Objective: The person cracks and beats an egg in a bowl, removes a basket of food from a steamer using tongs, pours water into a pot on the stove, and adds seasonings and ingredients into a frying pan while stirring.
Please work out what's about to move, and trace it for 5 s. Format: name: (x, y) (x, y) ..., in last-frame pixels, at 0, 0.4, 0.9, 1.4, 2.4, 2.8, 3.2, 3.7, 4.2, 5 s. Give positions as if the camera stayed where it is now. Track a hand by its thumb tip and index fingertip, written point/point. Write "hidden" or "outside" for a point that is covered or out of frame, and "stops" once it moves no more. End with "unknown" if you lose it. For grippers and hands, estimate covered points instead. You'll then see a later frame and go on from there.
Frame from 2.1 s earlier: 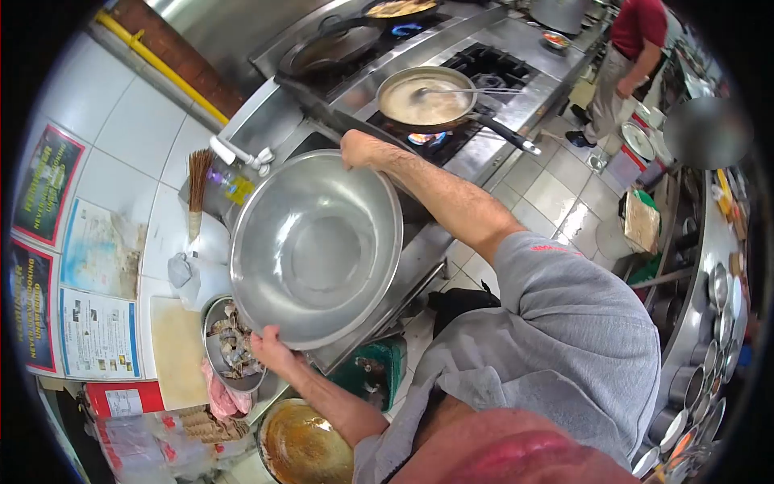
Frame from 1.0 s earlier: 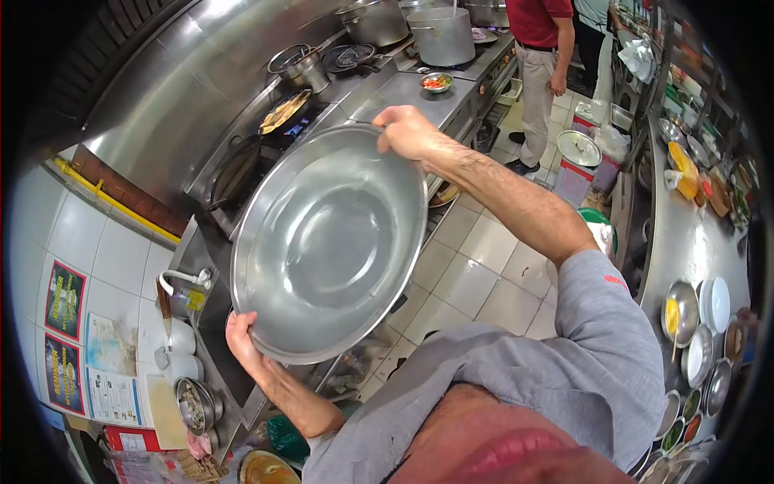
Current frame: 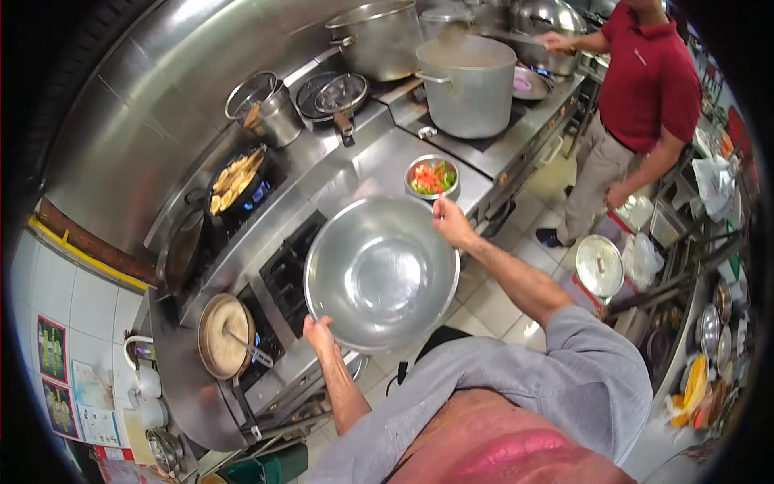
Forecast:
large steel mixing bowl: (382, 273) (391, 240) (380, 252) (377, 262) (380, 258) (390, 236) (392, 242) (390, 120) (386, 8) outside
left hand: (328, 320)/(323, 311) (343, 298)/(336, 296) (343, 297)/(337, 296) (336, 305)/(337, 307) (341, 300)/(337, 301) (346, 294)/(339, 292) (355, 314)/(347, 309) (297, 210)/(290, 207) (303, 28)/(302, 29) outside
right hand: (434, 223)/(438, 214) (434, 180)/(440, 176) (533, 156)/(532, 162) (524, 154)/(524, 154) (516, 164)/(515, 168) (437, 210)/(437, 204) (436, 202)/(431, 196) (432, 74)/(430, 69) outside outside

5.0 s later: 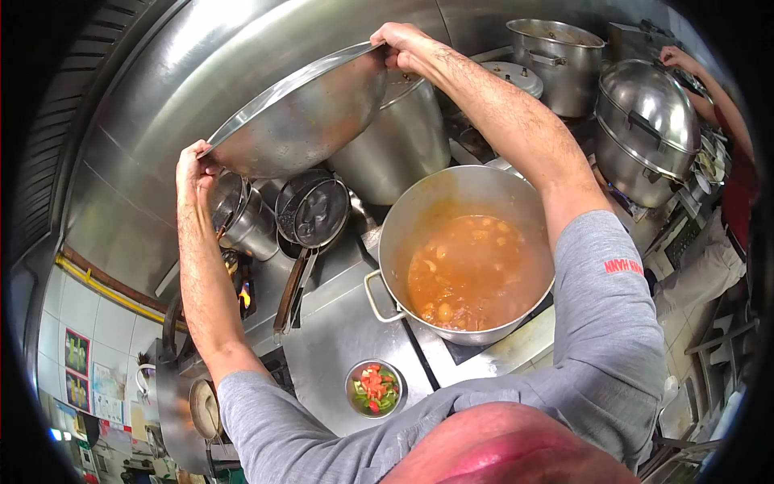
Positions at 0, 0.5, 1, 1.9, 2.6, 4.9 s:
large steel mixing bowl: (298, 115) (309, 104) (309, 97) (303, 82) (297, 72) outside
left hand: (208, 142)/(203, 147) (216, 117)/(212, 120) (214, 98)/(214, 102) (210, 67)/(208, 74) (218, 28)/(215, 37) outside
right hand: (367, 39)/(373, 41) (379, 37)/(390, 38) (389, 35)/(395, 38) (385, 39)/(387, 39) (360, 44)/(360, 46) (129, 472)/(117, 451)

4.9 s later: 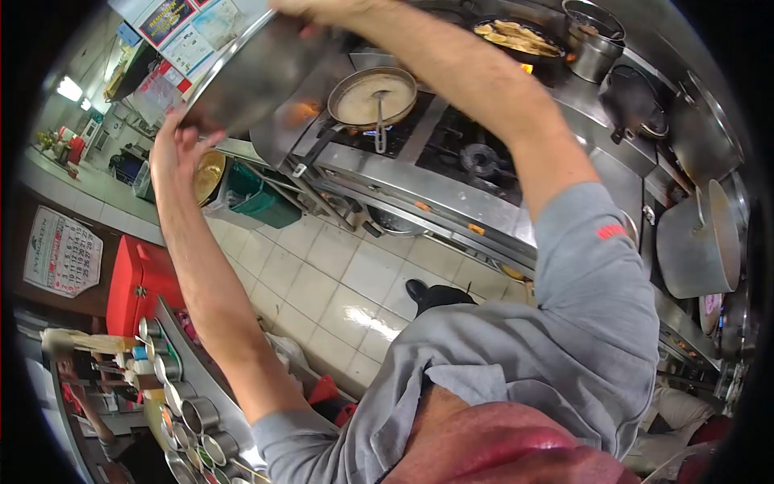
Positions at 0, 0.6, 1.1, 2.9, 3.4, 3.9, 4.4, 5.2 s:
large steel mixing bowl: (252, 75) (215, 126) (243, 104) (302, 97) stops
long steel serving spoon: (380, 121) (380, 121) (380, 121) (380, 121) (371, 106) (360, 89) (347, 69) (187, 307)
left hand: (180, 125)/(183, 124) (186, 153)/(191, 152) (230, 123)/(234, 124) (231, 122)/(229, 117) (194, 166)/(188, 164) (145, 282)/(142, 286) (186, 271)/(180, 269) (196, 305)/(191, 305)
right hand: (257, 16)/outside (213, 99)/(221, 85) (254, 70)/(261, 66) (323, 53)/(330, 43) (381, 142)/(382, 127) (359, 136)/(365, 124) (354, 116)/(352, 125) (178, 305)/(180, 305)

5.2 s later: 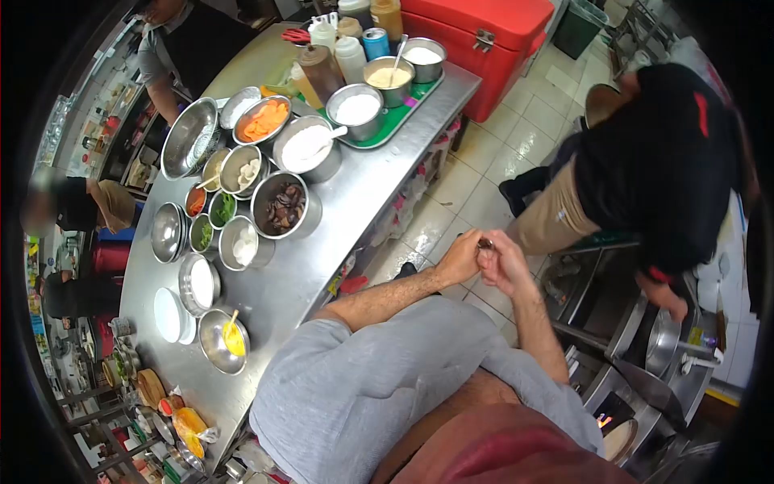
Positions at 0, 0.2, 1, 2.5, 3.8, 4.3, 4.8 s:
long steel serving spoon: (486, 244) (462, 208) (394, 167) (355, 164) (355, 149) (353, 141) (367, 140)
small steel spoon: (398, 58) (398, 58) (401, 55) (402, 68) (410, 58) (430, 68) (444, 40)
left hand: (485, 254)/(486, 243) (469, 190)/(457, 198) (356, 133)/(371, 150) (294, 143)/(317, 153) (294, 126)/(316, 136) (290, 125)/(311, 132) (308, 119)/(328, 128)
right hand: (493, 231)/(492, 237) (471, 122)/(471, 126) (407, 51)/(405, 54) (416, 52)/(412, 61) (429, 42)/(424, 51) (459, 61)/(452, 66) (464, 44)/(457, 46)

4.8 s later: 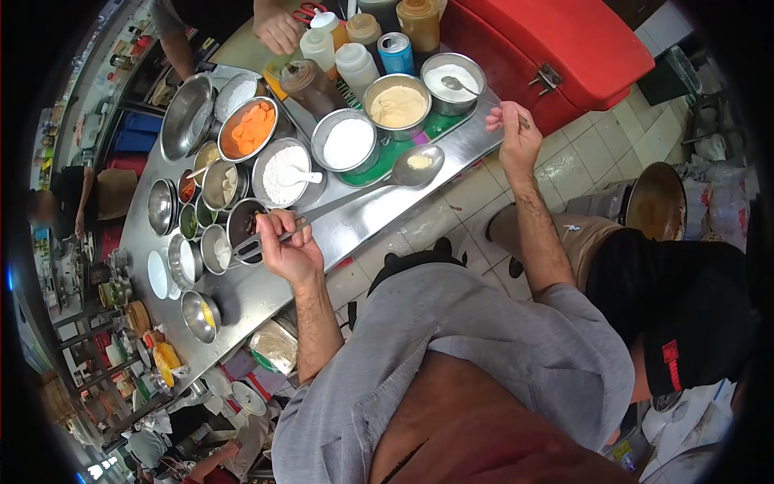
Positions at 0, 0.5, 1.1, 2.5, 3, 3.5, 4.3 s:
long steel serving spoon: (345, 200) (353, 188) (363, 174) (368, 165) (371, 161) (396, 234) outside
small steel spoon: (480, 97) (470, 96) (495, 100) (480, 90) (490, 103) (498, 111) (498, 111)
right hand: (508, 110)/(499, 106) (493, 94)/(482, 97) (534, 105)/(522, 105) (513, 90)/(503, 92) (517, 111)/(509, 110) (561, 239)/(576, 217) outside

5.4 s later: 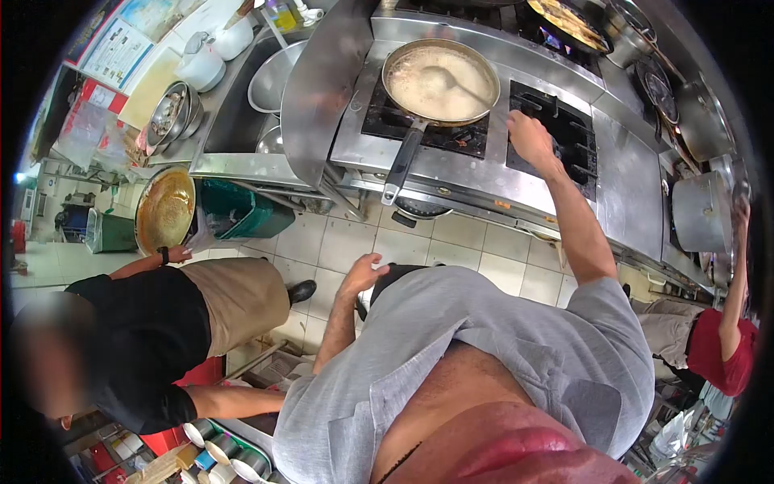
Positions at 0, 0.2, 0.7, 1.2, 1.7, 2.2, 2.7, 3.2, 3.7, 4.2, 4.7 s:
long steel serving spoon: (478, 98) (491, 91) (475, 118) (494, 98) (481, 122) (475, 95) (499, 114) (460, 117) (456, 116) (467, 98) (473, 104)
left hand: (388, 266)/(381, 254) (369, 256)/(361, 246) (371, 243)/(361, 235) (356, 264)/(348, 261) (414, 182)/(410, 190) (409, 197)/(412, 202) (339, 325)/(342, 334) (348, 261)/(347, 263) (416, 190)/(411, 183) (433, 187)/(421, 174) (429, 190)/(426, 175)
right hand: (512, 125)/(511, 115) (527, 120)/(523, 107) (504, 128)/(497, 124) (513, 113)/(511, 101) (506, 126)/(502, 125) (521, 125)/(514, 111) (525, 118)/(522, 119) (483, 129)/(483, 123) (478, 128)/(478, 123) (504, 122)/(503, 108) (496, 116)/(495, 110)

